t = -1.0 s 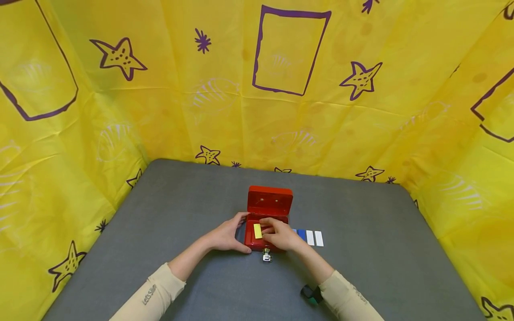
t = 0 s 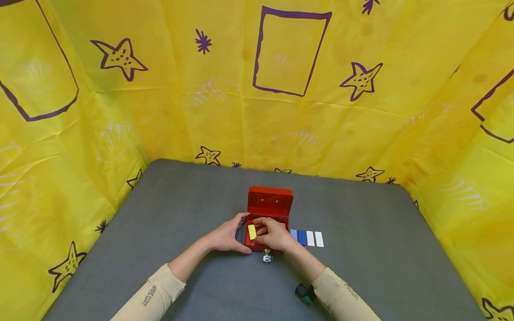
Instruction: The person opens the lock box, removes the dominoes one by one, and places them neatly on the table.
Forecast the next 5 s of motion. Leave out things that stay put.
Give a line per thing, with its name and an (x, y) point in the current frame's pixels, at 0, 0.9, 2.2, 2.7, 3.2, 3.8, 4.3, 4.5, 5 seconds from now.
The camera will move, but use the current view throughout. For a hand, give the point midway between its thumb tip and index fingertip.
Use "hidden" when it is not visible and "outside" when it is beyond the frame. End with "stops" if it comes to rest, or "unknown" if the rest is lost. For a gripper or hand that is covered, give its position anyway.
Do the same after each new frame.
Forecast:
yellow domino: (252, 232) (252, 232) (254, 231) (258, 229) (264, 226) (275, 226) (287, 225) (292, 226) (302, 227)
right hand: (249, 234) (248, 234) (250, 234) (255, 232) (261, 230) (272, 230) (285, 229) (289, 229) (300, 231)

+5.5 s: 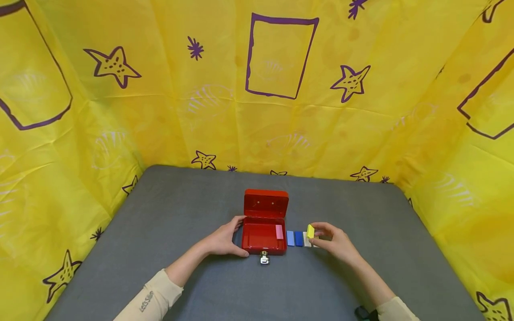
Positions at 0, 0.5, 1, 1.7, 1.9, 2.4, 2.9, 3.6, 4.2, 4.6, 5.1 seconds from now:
yellow domino: (311, 231) (322, 234) (325, 236) stops
right hand: (309, 235) (320, 238) (323, 238) (322, 242) (321, 242) (322, 242) (323, 237) (323, 231) (318, 228) (312, 226) (301, 225)

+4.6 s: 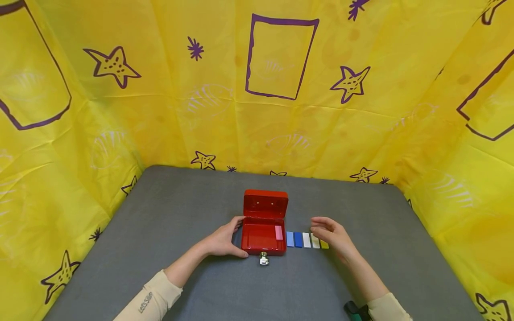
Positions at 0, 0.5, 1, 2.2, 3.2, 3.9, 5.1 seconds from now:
right hand: (311, 226) (300, 225) (294, 224) (277, 227) (268, 234) (263, 237) (265, 234)

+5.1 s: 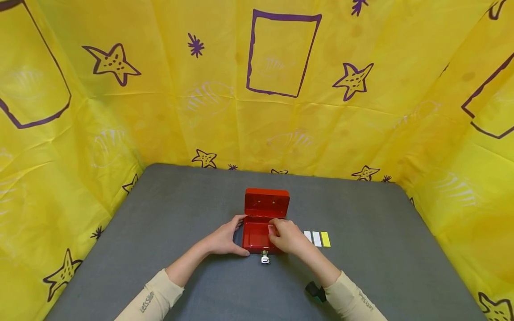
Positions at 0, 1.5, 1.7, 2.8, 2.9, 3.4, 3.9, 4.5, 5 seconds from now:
pink domino: (272, 231) (260, 233) (258, 233) (251, 234) (250, 234) (249, 234) (249, 234) (251, 233) (253, 230)
right hand: (267, 233) (259, 234) (257, 234) (247, 236) (246, 236) (244, 237) (245, 237) (246, 236) (248, 233)

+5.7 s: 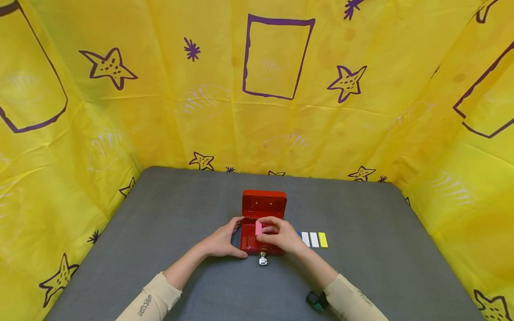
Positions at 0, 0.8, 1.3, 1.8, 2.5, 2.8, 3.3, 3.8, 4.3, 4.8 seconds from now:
pink domino: (259, 228) (270, 228) (278, 229) (288, 230) (298, 230) (305, 231) (315, 232) (326, 234) (332, 236) (333, 238)
right hand: (255, 231) (266, 231) (275, 231) (285, 232) (295, 232) (302, 234) (313, 235) (323, 237) (329, 238) (330, 240)

